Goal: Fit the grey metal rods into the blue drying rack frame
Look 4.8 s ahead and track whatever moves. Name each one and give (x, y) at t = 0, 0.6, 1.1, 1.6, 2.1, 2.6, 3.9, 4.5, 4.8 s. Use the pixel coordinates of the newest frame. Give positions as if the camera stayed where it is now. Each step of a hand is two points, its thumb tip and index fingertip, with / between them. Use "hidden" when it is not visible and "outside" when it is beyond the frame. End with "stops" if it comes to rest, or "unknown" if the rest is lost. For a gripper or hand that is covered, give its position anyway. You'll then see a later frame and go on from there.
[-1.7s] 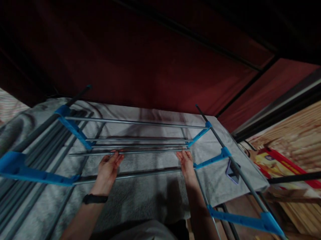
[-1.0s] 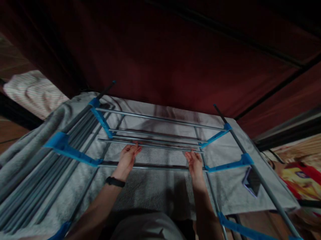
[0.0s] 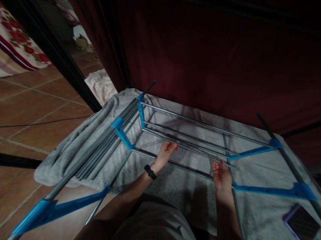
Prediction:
grey metal rod: (184, 147) (183, 143) (177, 132) (199, 106) (191, 141) (176, 147) (182, 147) (184, 148) (184, 149)
left hand: (178, 144)/(176, 147) (184, 144)/(182, 143) (195, 145)/(196, 145) (193, 128)/(195, 122) (187, 144)/(191, 141) (171, 150)/(179, 149) (161, 142)/(161, 141) (149, 134)/(143, 129) (149, 134)/(143, 131)
right hand: (221, 162)/(222, 163) (220, 161)/(220, 162) (203, 154)/(201, 155) (207, 157)/(205, 154) (214, 155)/(214, 153) (219, 157)/(221, 156) (230, 160)/(228, 164) (230, 165)/(230, 167) (231, 166)/(230, 166)

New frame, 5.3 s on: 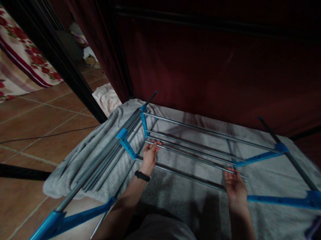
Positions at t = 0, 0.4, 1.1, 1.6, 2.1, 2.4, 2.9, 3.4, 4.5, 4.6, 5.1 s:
left hand: (157, 143)/(154, 142) (165, 146)/(162, 147) (172, 150)/(169, 149) (171, 150)/(169, 149) (174, 151)/(173, 150) (182, 159)/(184, 161) (177, 159)/(184, 156) (177, 160)/(185, 157) (171, 156)/(173, 154) stops
right hand: (236, 172)/(237, 172) (233, 170)/(234, 170) (228, 168)/(230, 169) (225, 167)/(227, 166) (216, 165)/(219, 169) (218, 166)/(221, 169) (220, 166)/(222, 168) (225, 168)/(225, 166) (235, 167)/(234, 168) (237, 168)/(235, 169) (238, 166)/(234, 170)

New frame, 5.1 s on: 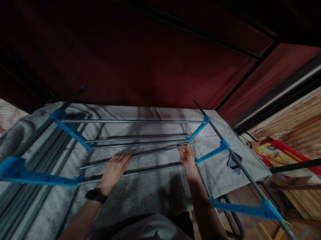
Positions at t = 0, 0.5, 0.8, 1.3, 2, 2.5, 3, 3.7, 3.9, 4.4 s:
grey metal rod: (145, 154) (147, 153) (147, 151) (149, 150) (148, 151) (155, 150) (153, 148) (141, 148) (139, 147) (138, 146)
left hand: (130, 160)/(132, 157) (130, 160)/(132, 157) (129, 160)/(131, 156) (127, 159)/(129, 155) (130, 157)/(132, 155) (103, 154)/(100, 147) (104, 149)/(102, 149) (111, 148)/(110, 150) (110, 147)/(106, 154) (118, 149)/(111, 155)
right hand: (189, 143)/(187, 147) (188, 141)/(188, 143) (189, 137)/(190, 140) (194, 136)/(194, 139) (180, 142)/(181, 144) (188, 147)/(187, 147) unknown

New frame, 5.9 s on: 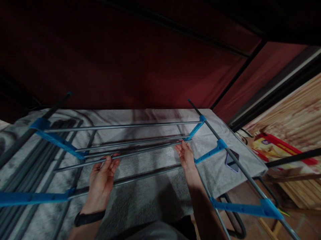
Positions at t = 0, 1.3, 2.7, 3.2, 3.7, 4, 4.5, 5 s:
grey metal rod: (134, 153) (140, 148) (148, 156) (151, 153) (151, 152) (151, 153) (152, 154) (149, 155)
left hand: (112, 157)/(104, 164) (117, 155)/(111, 161) (130, 166)/(133, 163) (130, 167)/(131, 160) (129, 166)/(132, 158) (126, 166)/(127, 156) (121, 167)/(123, 157) (116, 164)/(115, 160)
right hand: (182, 141)/(184, 144) (183, 132)/(185, 136) (177, 151)/(179, 151) stops

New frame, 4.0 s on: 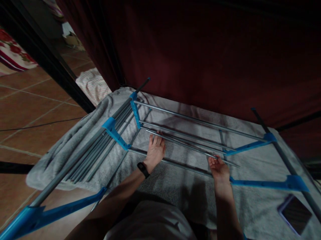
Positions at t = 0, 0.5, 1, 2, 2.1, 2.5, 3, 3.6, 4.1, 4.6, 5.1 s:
grey metal rod: (187, 146) (187, 147) (184, 147) (180, 148) (180, 148) (179, 147) (175, 144) (175, 144) (173, 142) (175, 142) (178, 143)
left hand: (165, 146)/(168, 139) (161, 145)/(164, 138) (159, 142)/(159, 138) (136, 134)/(138, 132) (136, 135)/(138, 133) (142, 134)/(140, 134) (150, 133)/(147, 134) (151, 132)/(148, 133) (153, 133)/(148, 137) (154, 136)/(149, 138) (150, 134)/(148, 135)
right hand: (217, 156)/(218, 157) (216, 157)/(218, 157) (216, 157)/(217, 156) (223, 159)/(221, 158) (223, 159)/(222, 158) (223, 158)/(221, 158) (219, 156)/(219, 156) (222, 158)/(226, 159) (225, 156)/(225, 161) (225, 155)/(227, 158) (229, 156)/(228, 162)

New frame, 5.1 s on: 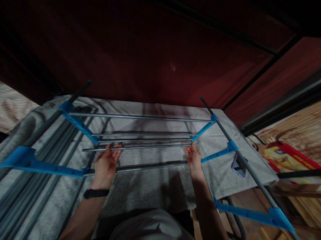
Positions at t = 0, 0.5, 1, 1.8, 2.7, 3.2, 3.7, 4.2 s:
grey metal rod: (147, 147) (149, 147) (153, 149) (157, 149) (155, 148) (152, 148) (150, 148) (148, 148)
left hand: (112, 147)/(109, 150) (115, 147)/(110, 153) (102, 149)/(104, 150) (106, 149)/(105, 150) (122, 147)/(119, 153) (129, 148)/(126, 150) (128, 148)/(123, 154) (125, 147)/(119, 154)
right hand: (193, 143)/(193, 148) (189, 145)/(191, 147) (192, 146)/(194, 149) (191, 147)/(193, 148) (189, 147)/(191, 149) stops

